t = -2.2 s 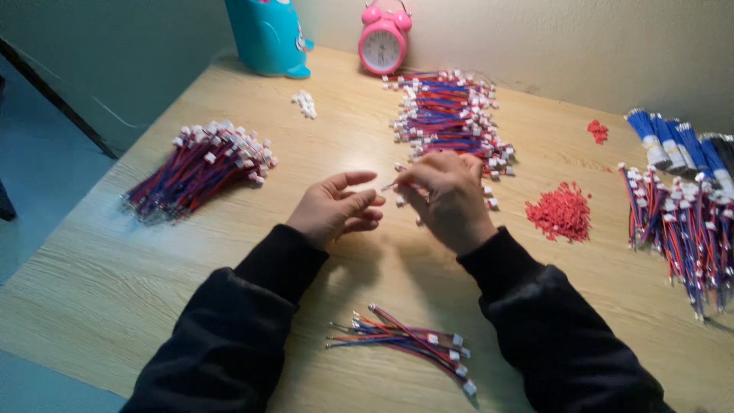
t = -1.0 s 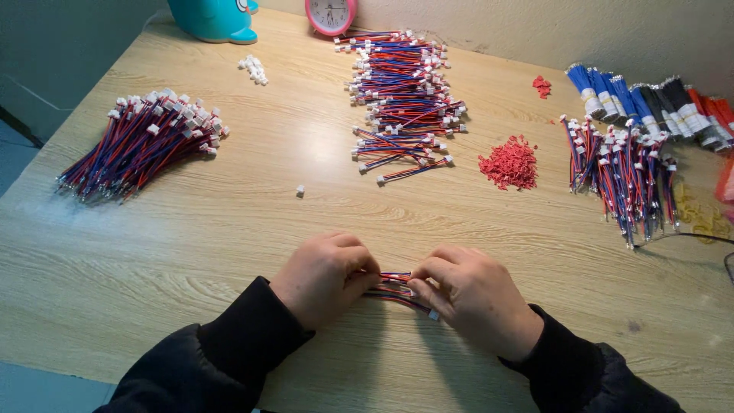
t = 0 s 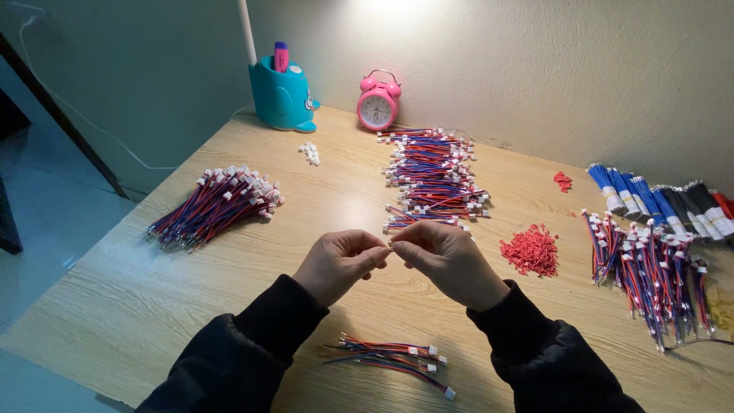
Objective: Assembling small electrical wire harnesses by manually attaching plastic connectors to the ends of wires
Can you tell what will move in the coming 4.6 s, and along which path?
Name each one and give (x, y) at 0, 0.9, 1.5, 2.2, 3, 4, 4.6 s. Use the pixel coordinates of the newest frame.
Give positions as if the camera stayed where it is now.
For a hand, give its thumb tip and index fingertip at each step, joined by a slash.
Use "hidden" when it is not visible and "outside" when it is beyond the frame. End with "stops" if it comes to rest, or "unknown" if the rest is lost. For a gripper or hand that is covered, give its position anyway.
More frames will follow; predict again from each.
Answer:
dark-framed eyeglasses: (705, 341) (705, 341) (705, 341) outside outside outside outside
red and blue wire harness: (391, 245) (373, 249) (372, 277) (398, 299) stops
left hand: (388, 252)/(389, 251) (360, 248)/(362, 245) (329, 271)/(328, 272) (355, 337)/(364, 318) outside outside outside
right hand: (393, 248)/(391, 242) (376, 251)/(374, 256) (588, 349)/(590, 330) outside outside outside outside

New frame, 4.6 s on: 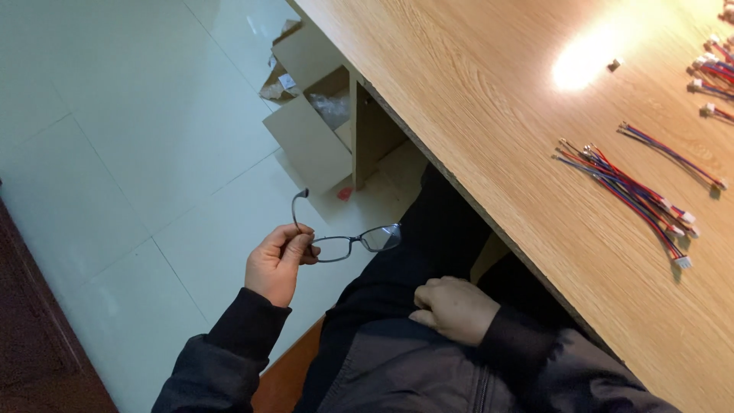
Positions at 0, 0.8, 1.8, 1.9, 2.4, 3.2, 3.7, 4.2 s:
dark-framed eyeglasses: (354, 241) (353, 257) (392, 250) (405, 247) (429, 278) (404, 247) (421, 259) (399, 275)
left hand: (305, 235)/(311, 233) (297, 253)/(306, 252) (332, 260)/(337, 257) (347, 267)/(349, 262) (376, 327)/(381, 320) (375, 324)/(378, 311) (419, 370)/(422, 340) (379, 300)/(368, 277)
right hand: (411, 316)/(422, 311) (393, 323)/(418, 325) (481, 350)/(474, 369) (468, 342)/(451, 342) (468, 305)/(426, 333) (414, 341)/(404, 331) (407, 316)/(402, 322) (393, 305)/(387, 307)

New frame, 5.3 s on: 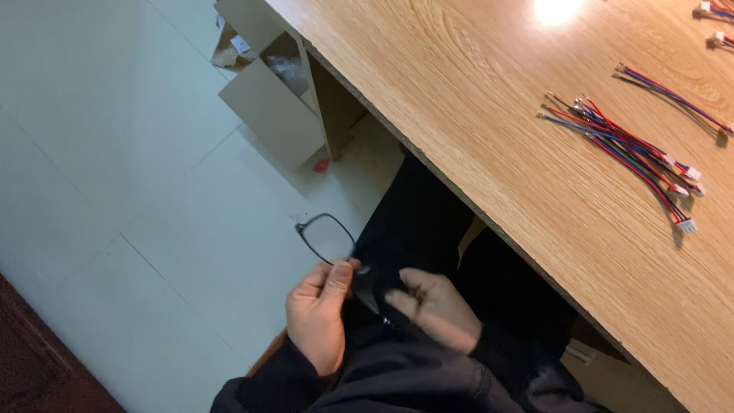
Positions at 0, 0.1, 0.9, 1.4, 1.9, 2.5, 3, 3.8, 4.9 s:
dark-framed eyeglasses: (351, 265) (356, 268) (361, 271) (355, 270) (341, 324) (372, 319) (376, 306) (566, 363) hidden
left hand: (345, 265)/(354, 270) (355, 266)/(366, 275) (356, 271)/(367, 278) (350, 265)/(365, 276) (343, 308)/(346, 333) (369, 324)/(357, 342) (371, 313)/(367, 332) (501, 352)/(463, 355) unknown
right hand: (385, 296)/(393, 302) (380, 309)/(379, 297) (379, 315)/(375, 261) (384, 294)/(375, 266) (399, 328)/(388, 320) (382, 294)/(375, 255) (384, 313)/(378, 259) outside/(646, 293) unknown

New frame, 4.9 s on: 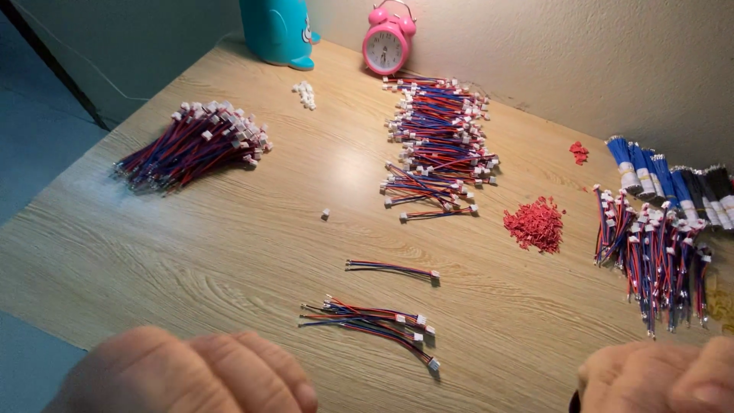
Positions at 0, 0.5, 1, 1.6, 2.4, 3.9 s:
red and blue wire harness: (392, 267) (392, 267) (392, 267) (391, 266) (397, 227) (379, 229)
left hand: outside (364, 274)/(370, 251) (346, 346)/(345, 315) (372, 237)/(380, 222) (353, 230)/(357, 229) (367, 228)/(365, 227)

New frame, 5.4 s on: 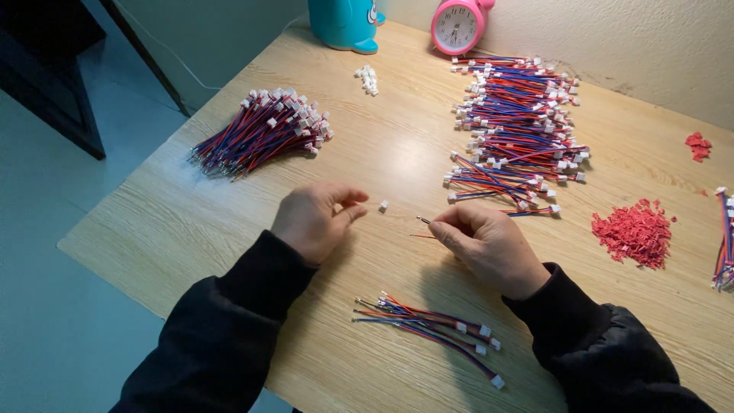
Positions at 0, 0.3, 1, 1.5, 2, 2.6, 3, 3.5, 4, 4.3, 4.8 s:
small white plastic connector: (384, 205) (385, 207) (408, 211) (417, 214) (418, 213) (419, 215) stops
left hand: (364, 207)/(366, 193) (387, 208)/(387, 200) (407, 213)/(416, 205) (412, 213)/(417, 208) (414, 210)/(418, 208) (415, 212)/(421, 211) (417, 214)/(422, 213) (417, 215)/(423, 214) (420, 218)/(423, 214) (420, 215)/(421, 213) (426, 218)/(425, 216)

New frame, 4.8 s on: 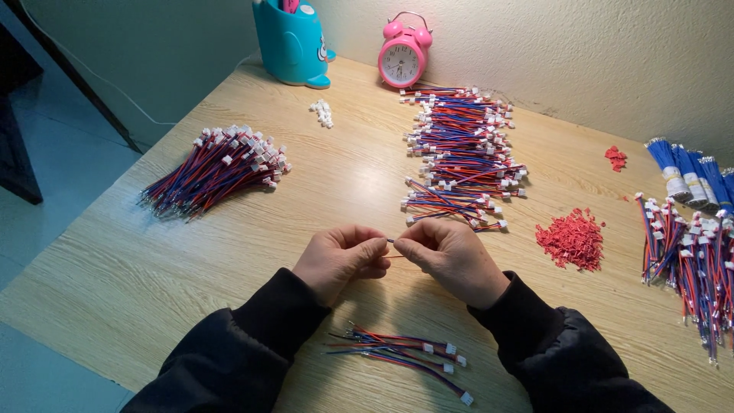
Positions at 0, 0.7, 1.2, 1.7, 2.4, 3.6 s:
left hand: (386, 242)/(385, 240) (387, 238)/(385, 236) (375, 232)/(381, 234) (374, 232)/(382, 234) (375, 231)/(383, 235) (385, 238)/(389, 241)

